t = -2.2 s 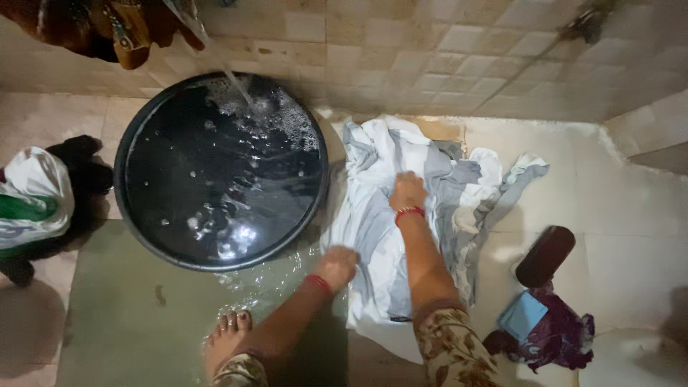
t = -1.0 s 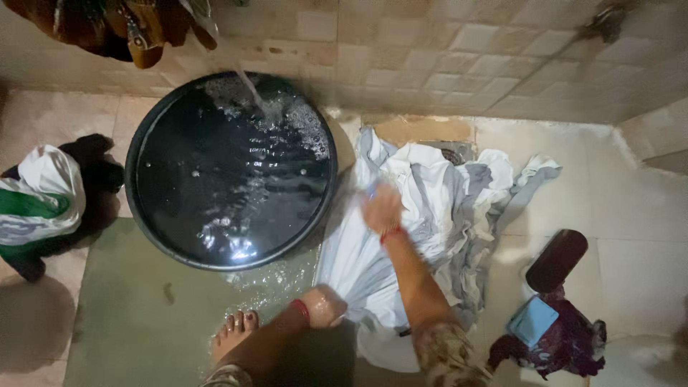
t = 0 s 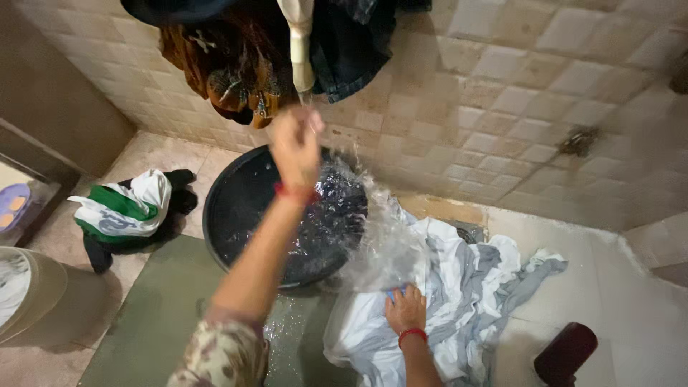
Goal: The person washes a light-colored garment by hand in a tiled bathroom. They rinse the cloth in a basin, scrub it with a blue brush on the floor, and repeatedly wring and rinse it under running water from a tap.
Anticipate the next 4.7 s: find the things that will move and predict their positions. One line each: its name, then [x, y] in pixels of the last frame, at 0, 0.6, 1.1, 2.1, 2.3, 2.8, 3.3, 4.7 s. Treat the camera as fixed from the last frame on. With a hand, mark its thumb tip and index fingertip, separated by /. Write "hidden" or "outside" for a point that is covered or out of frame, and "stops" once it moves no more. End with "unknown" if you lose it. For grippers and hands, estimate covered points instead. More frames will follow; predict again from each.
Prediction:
white and grey striped shirt: [435, 296] [435, 296] [435, 296] [442, 313] [443, 312] [441, 324] [440, 331] [450, 325]
blue scrub brush: [397, 292] [398, 290] [400, 295] hidden hidden [494, 286] [444, 283] [456, 292]
left hand: [321, 124]/[308, 134] outside unknown
right hand: [387, 298]/[393, 288] [389, 297]/[394, 283] [391, 301]/[395, 288] [386, 312]/[389, 308] [381, 266]/[386, 264] [474, 273]/[480, 272] [422, 291]/[431, 288] [453, 292]/[455, 281]

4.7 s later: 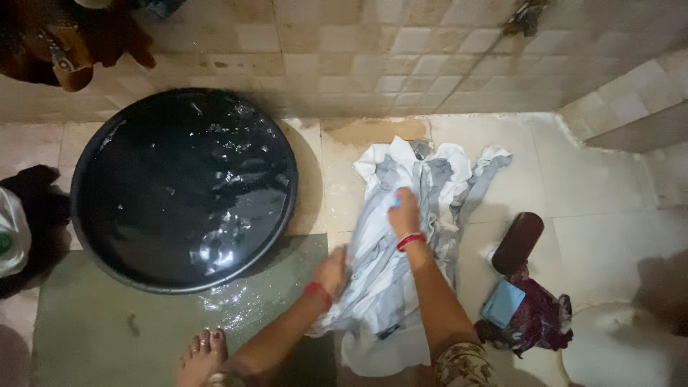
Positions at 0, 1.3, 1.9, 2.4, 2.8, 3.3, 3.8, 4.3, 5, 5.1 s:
white and grey striped shirt: [396, 236] [402, 241] [404, 240] [408, 242] [410, 238] [413, 239] [410, 239] [404, 243] stops
blue scrub brush: [399, 200] [386, 225] [399, 198] [447, 199] [450, 197] [439, 210] [354, 258] [412, 202] [392, 214] [412, 198]
left hand: [348, 262]/[346, 260] [353, 316]/[361, 297] [350, 314]/[365, 293] [371, 316]/[373, 296] [399, 261]/[398, 259] [413, 227]/[407, 216] [329, 298]/[320, 304] stops
right hand: [396, 201]/[396, 189] [378, 240]/[379, 230] [381, 209]/[389, 193] [435, 196]/[446, 194] [431, 200]/[434, 191] [430, 213]/[443, 200] [360, 252]/[361, 246] [384, 222]/[386, 209] [374, 231]/[374, 221] [393, 209]/[397, 194]

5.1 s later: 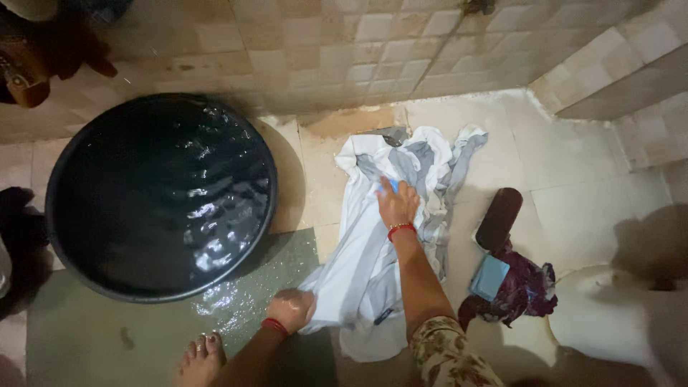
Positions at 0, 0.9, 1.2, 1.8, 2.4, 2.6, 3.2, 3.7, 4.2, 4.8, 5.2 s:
white and grey striped shirt: [383, 236] [383, 246] [388, 253] [389, 262] [379, 263] [372, 259] [380, 244] [394, 232] [392, 231] [382, 231] [388, 233]
blue scrub brush: [390, 188] [436, 214] [436, 214] [436, 214] [436, 214] [436, 214] [436, 214] [439, 199] [352, 227] [399, 189] [428, 203]
left hand: [314, 300]/[307, 302] [309, 233]/[319, 237] [328, 222]/[333, 225] [346, 216]/[346, 230] [348, 228]/[348, 213] [312, 216]/[329, 209] [329, 218]/[325, 219] [361, 253]/[359, 249] [325, 264]/[320, 255] [326, 271]/[321, 271] [316, 252]/[313, 252]
right hand: [374, 201]/[377, 186] [361, 219]/[364, 211] [326, 220]/[328, 228] [354, 220]/[348, 230] [370, 204]/[356, 206] [366, 210]/[363, 195] [387, 179]/[384, 193] [426, 201]/[436, 193] [361, 231]/[360, 228] [381, 203]/[385, 202] [336, 247]/[338, 242]

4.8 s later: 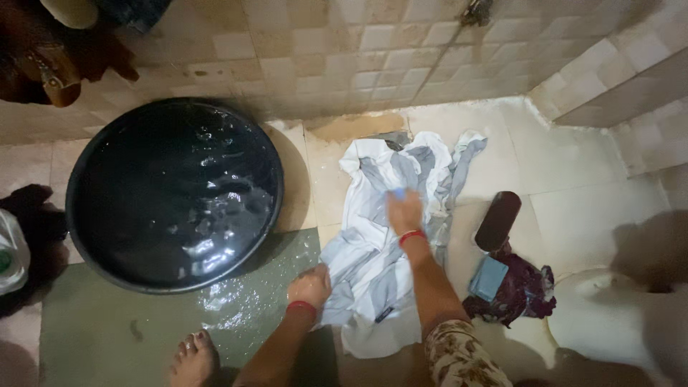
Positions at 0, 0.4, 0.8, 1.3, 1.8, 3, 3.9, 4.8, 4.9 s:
white and grey striped shirt: [383, 236] [388, 238] [393, 248] [388, 265] [402, 270] [404, 309] [395, 247] [384, 235] [383, 229]
blue scrub brush: [400, 196] [428, 210] [428, 210] [428, 210] [428, 210] [428, 210] [428, 210] [439, 238] [441, 234]
left hand: [327, 274]/[322, 274] [318, 255]/[315, 255] [327, 230]/[341, 232] [329, 263]/[327, 255] [331, 241]/[332, 233] [315, 270]/[318, 275] [378, 280]/[382, 272] [345, 252]/[355, 232] [341, 241]/[354, 229]
right hand: [382, 209]/[386, 208] [338, 251]/[339, 245] [338, 221]/[331, 228] [386, 187]/[374, 197] [339, 238]/[330, 240] [418, 183]/[417, 193] [437, 227]/[441, 221] [424, 245]/[430, 233] [427, 245]/[430, 233]

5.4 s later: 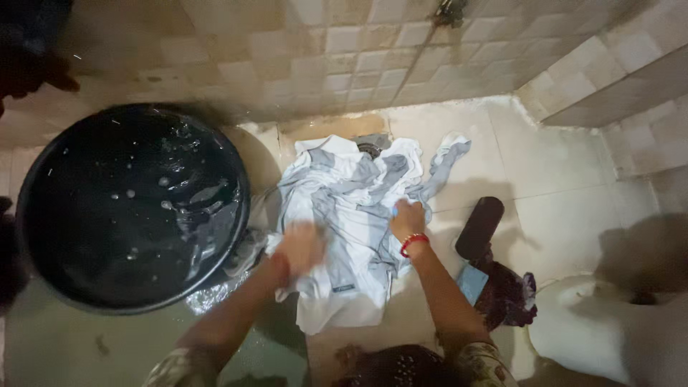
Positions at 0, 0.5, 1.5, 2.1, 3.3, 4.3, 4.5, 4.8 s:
white and grey striped shirt: [346, 224] [328, 240] [330, 237] [330, 234] [348, 248] [351, 242] [337, 257] [336, 258]
blue scrub brush: [393, 213] [382, 186] [360, 169] hidden [314, 263] [305, 242] [310, 229] [315, 197]
left hand: [318, 255]/[317, 237] [269, 324]/[268, 319] [275, 322]/[275, 316] [280, 341]/[294, 302] [268, 300]/[269, 299] [292, 278]/[291, 276] [270, 303]/[272, 299] [277, 291]/[277, 282]
right hand: [393, 218]/[397, 209] [362, 201]/[367, 192] [344, 181]/[347, 171] [370, 202]/[365, 192] [321, 261]/[321, 256] [309, 248]/[311, 244] [306, 244]/[316, 232] [334, 210]/[333, 192]

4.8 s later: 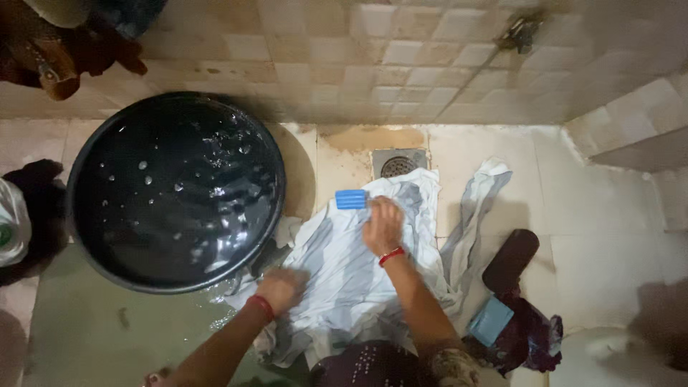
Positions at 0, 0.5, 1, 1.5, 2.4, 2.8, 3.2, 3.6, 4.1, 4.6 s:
white and grey striped shirt: [360, 263] [357, 262] [363, 266] [363, 264] [363, 281] [367, 274] [366, 273] [371, 272] [363, 272] [358, 271]
blue scrub brush: [350, 199] [355, 176] [424, 185] [353, 211] hidden hidden [408, 243] [369, 280] [363, 264] [323, 249]
left hand: [298, 286]/[299, 277] [297, 220]/[297, 223] [294, 273]/[292, 270] [293, 277]/[291, 271] [283, 296]/[294, 278] [330, 296]/[345, 286] [316, 312]/[335, 302] [320, 311]/[338, 301] [314, 316]/[329, 302] [315, 316]/[314, 316]
right hand: [366, 215]/[369, 197] [346, 180]/[347, 169] [378, 205]/[383, 201] [343, 223]/[348, 207] [391, 210]/[378, 201] [450, 218]/[453, 212] [398, 251]/[400, 244] [371, 276]/[375, 271] [360, 275]/[358, 272] [331, 253]/[329, 245]

